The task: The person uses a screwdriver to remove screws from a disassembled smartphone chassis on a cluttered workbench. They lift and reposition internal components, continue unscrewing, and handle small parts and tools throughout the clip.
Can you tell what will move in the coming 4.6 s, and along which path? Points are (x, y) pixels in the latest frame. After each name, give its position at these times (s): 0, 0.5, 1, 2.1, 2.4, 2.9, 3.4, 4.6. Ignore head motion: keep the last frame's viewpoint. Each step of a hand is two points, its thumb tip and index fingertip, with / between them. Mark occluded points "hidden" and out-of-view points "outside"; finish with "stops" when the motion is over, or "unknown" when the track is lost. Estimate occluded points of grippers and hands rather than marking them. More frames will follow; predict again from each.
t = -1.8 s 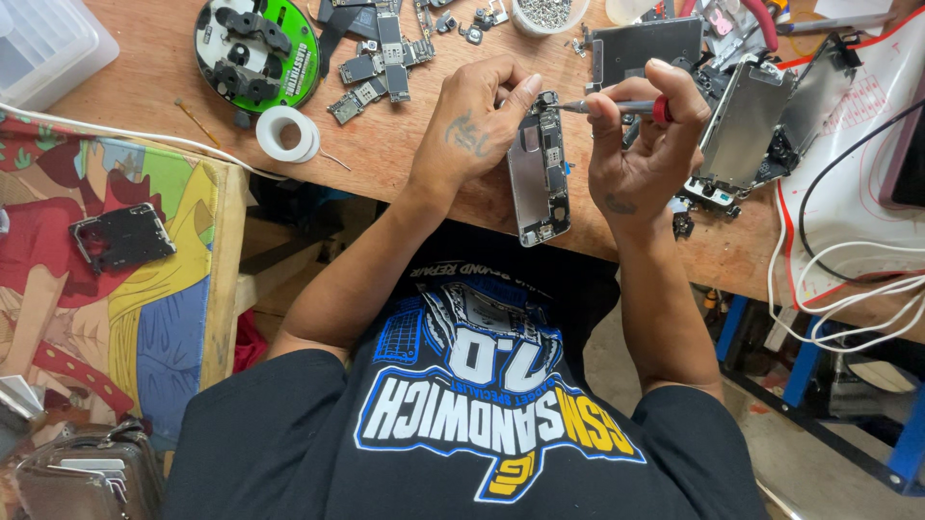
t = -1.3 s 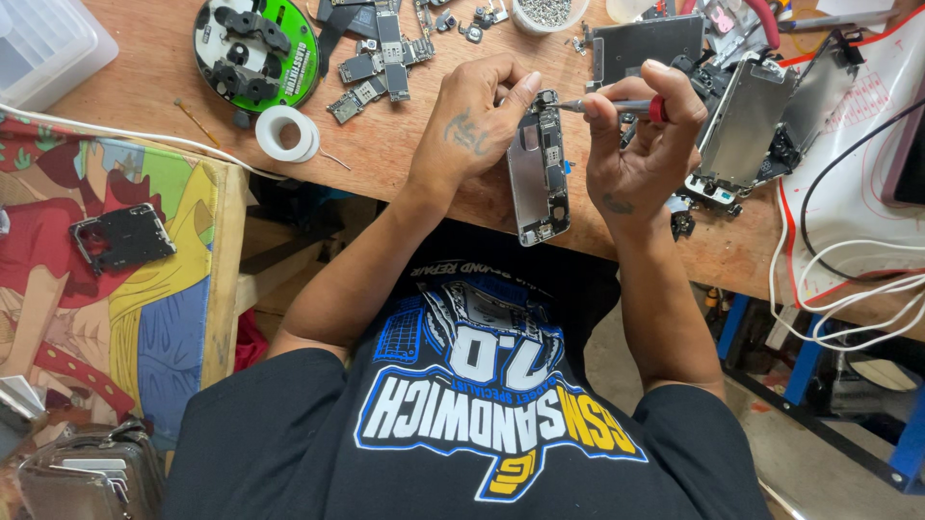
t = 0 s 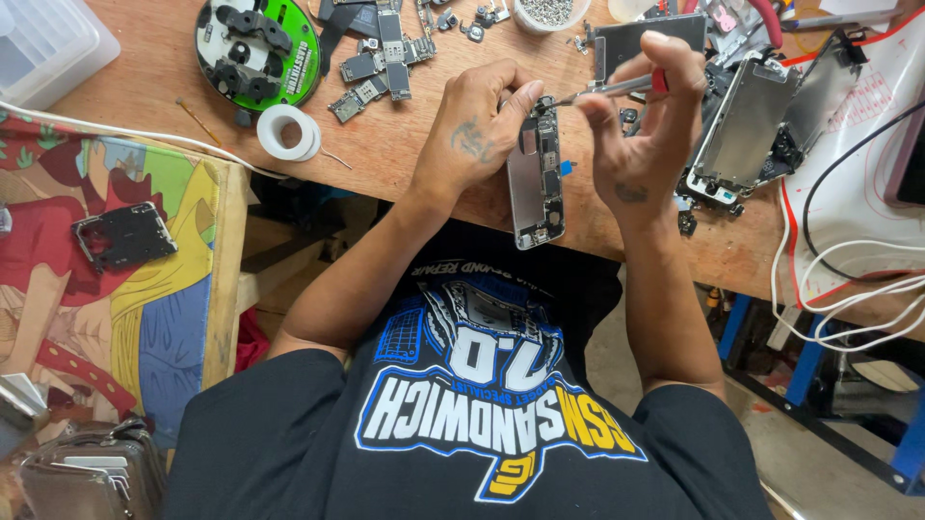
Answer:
red-capped precision screwdriver: (614, 90) (613, 91) (610, 96) (636, 90) (647, 88) (628, 90) (618, 87) (623, 73)
left hand: (539, 82)/(535, 90) (540, 81)/(537, 92) (541, 81)/(535, 93) (541, 80)/(538, 91) (541, 81)/(541, 92) (540, 111)/(540, 99) (517, 99)/(532, 89) (530, 123)/(533, 95)
right hand: (579, 99)/(650, 38) (607, 91)/(661, 32) (592, 120)/(646, 60) (616, 90)/(715, 42) (631, 89)/(742, 35) (610, 88)/(700, 36) (598, 89)/(675, 44) (609, 73)/(680, 29)

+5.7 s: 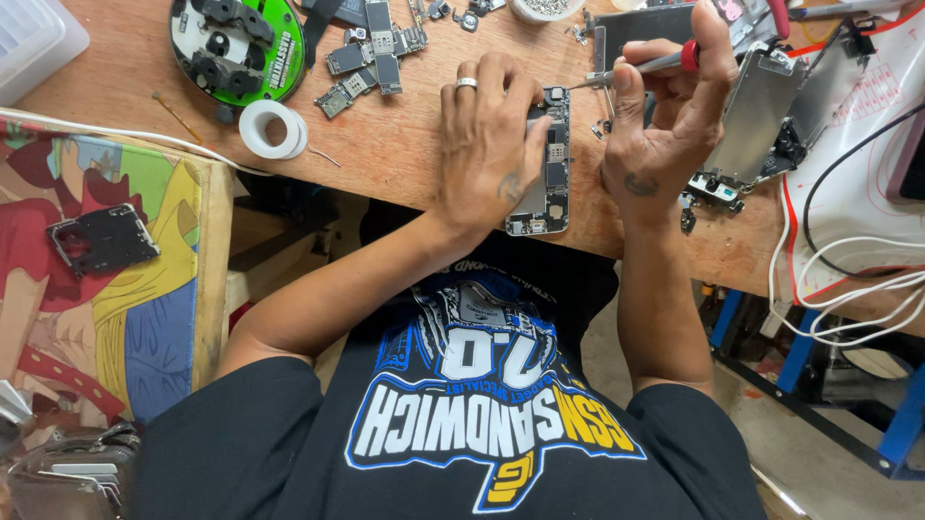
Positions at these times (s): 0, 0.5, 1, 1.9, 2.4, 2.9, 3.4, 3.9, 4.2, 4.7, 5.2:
red-capped precision screwdriver: (636, 69) (638, 61) (645, 64) (649, 60) (642, 63) (641, 62) (647, 61) (651, 60) (623, 69) (605, 66) (603, 75)
left hand: (549, 122)/(532, 102) (560, 118)/(540, 95) (562, 110)/(534, 93) (552, 117)/(537, 104) (552, 120)/(541, 94) (552, 119)/(542, 99) (561, 107)/(550, 96) (567, 128)/(541, 66) (554, 145)/(524, 74) stops
right hand: (619, 66)/(703, 23) (616, 61)/(707, 14) (610, 65)/(714, 21) (627, 58)/outside (625, 58)/outside (624, 62)/outside (625, 59)/outside (633, 67)/(758, 5) (594, 73)/(703, 27) (572, 73)/(647, 13) (572, 84)/(634, 35)

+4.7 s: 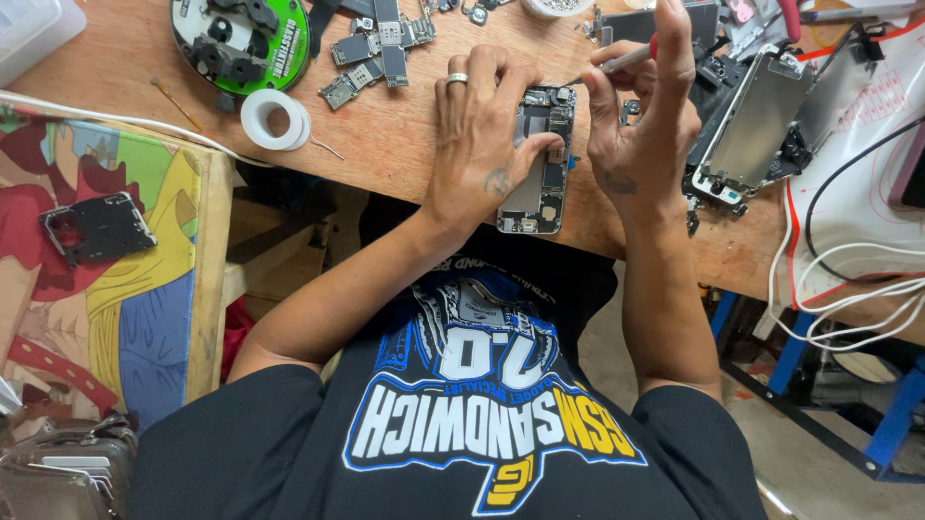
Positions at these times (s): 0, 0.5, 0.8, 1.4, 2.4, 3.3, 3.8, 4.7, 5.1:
red-capped precision screwdriver: (620, 64) (617, 73) (609, 78) (623, 73) (623, 77) (621, 78) (613, 78) (607, 72) (603, 77)
right hand: (585, 69)/(668, 10) (584, 81)/(653, 32) (577, 82)/(623, 36) (590, 81)/(661, 37) (596, 77)/(661, 30) (587, 79)/(657, 28) (580, 83)/(632, 41) (572, 72)/(618, 19) (598, 70)/(619, 28)

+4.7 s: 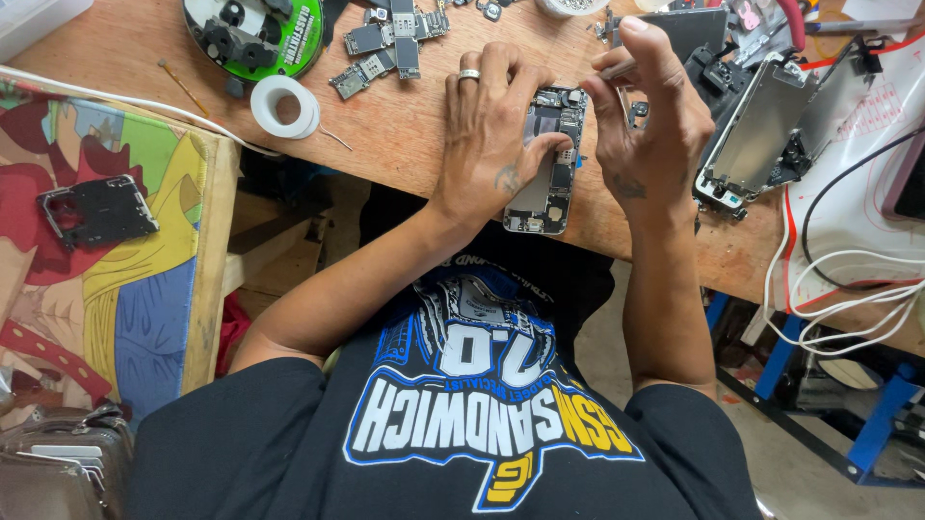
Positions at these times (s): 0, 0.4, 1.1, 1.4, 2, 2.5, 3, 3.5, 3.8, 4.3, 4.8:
red-capped precision screwdriver: (619, 72) (615, 77) (631, 73) (633, 73) (621, 78) (673, 73) (660, 81) (661, 75) (662, 75) (656, 81) (652, 93)
left hand: (579, 144)/(544, 77) (580, 144)/(539, 77) (577, 143)/(547, 75) (575, 145)/(551, 77) (575, 105)/(566, 88) (574, 83)/(567, 85) (555, 61)/(560, 51) (577, 119)/(564, 96) (573, 116)/(565, 97) (570, 117)/(563, 101) (556, 112)/(557, 97)
right hand: (582, 72)/(633, 20) (610, 70)/(634, 28) (642, 94)/(672, 26) (638, 85)/(683, 24) (629, 74)/(683, 19) (700, 71)/(776, 24) (673, 79)/(735, 32) (677, 72)/(732, 29) (678, 69)/(731, 30) (671, 72)/(724, 32) (660, 86)/(714, 42)

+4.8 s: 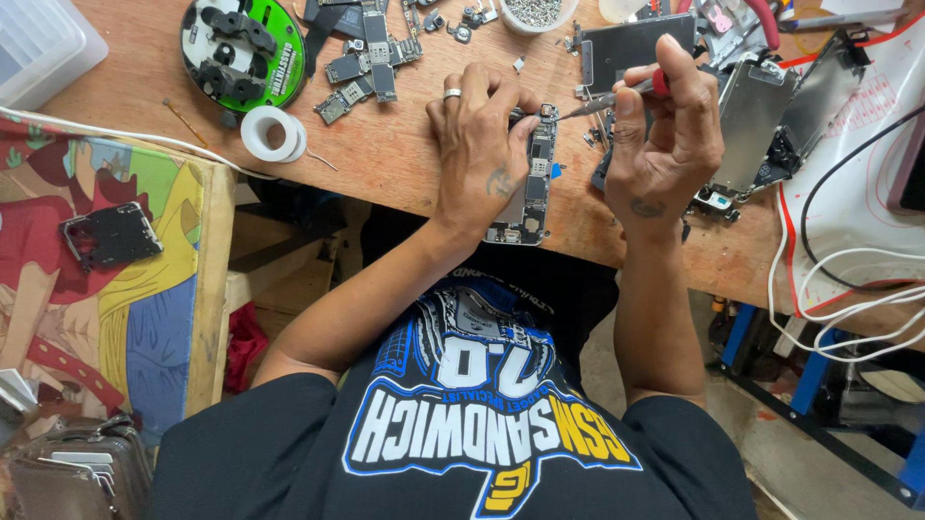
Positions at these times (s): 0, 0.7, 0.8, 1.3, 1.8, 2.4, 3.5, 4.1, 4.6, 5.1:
red-capped precision screwdriver: (616, 98) (609, 143) (609, 144) (616, 138) (617, 136) (614, 139) (623, 119) (628, 110) (643, 101) (650, 103)
small square camera module: (546, 111) (546, 111) (546, 111) hidden hidden hidden (540, 87) (464, 37) stops
left hand: (531, 122)/(531, 108) (538, 124)/(533, 110) (544, 128)/(535, 111) (543, 108)/(524, 109) (545, 126)/(538, 113) (541, 94)/(525, 95) (531, 78)/(528, 93) (459, 22)/(447, 26) (506, 110)/(490, 82) (513, 96)/(502, 99)
right hand: (624, 91)/(666, 45) (615, 149)/(614, 129) (614, 148)/(616, 128) (620, 142)/(627, 127) (619, 141)/(626, 124) (617, 141)/(623, 126) (634, 126)/(630, 109) (635, 115)/(639, 97) (653, 103)/(658, 96) (643, 126)/(672, 107)

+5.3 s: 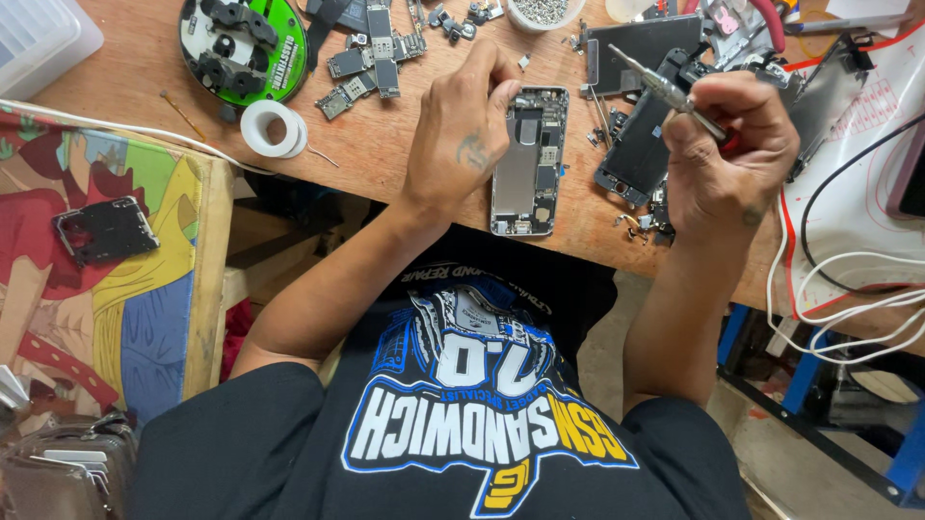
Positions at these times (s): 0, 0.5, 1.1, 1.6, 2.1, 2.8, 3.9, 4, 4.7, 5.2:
open smartphone chassis: (529, 162) (528, 156) (528, 158) (525, 155) (522, 150) stops
red-capped precision screwdriver: (675, 97) (695, 110) (635, 101) (616, 116) (602, 132) (598, 137) (596, 144) (590, 148) (597, 133) (610, 124)
left hand: (511, 81)/(504, 82) (515, 89)/(509, 74) (513, 92)/(515, 71) (517, 99)/(508, 75) (510, 93)/(503, 72) (511, 93)/(504, 72) (505, 84)/(506, 65) (506, 85)/(507, 66) (504, 91)/(507, 67) (500, 91)/(509, 67)
right hand: (671, 121)/(699, 105) (722, 117)/(721, 110) (608, 99)/(696, 45) (595, 117)/(663, 65) (582, 123)/(635, 82) (574, 131)/(624, 88) (575, 166)/(590, 123) (573, 149)/(593, 122) (594, 124)/(625, 78) (615, 121)/(662, 69)

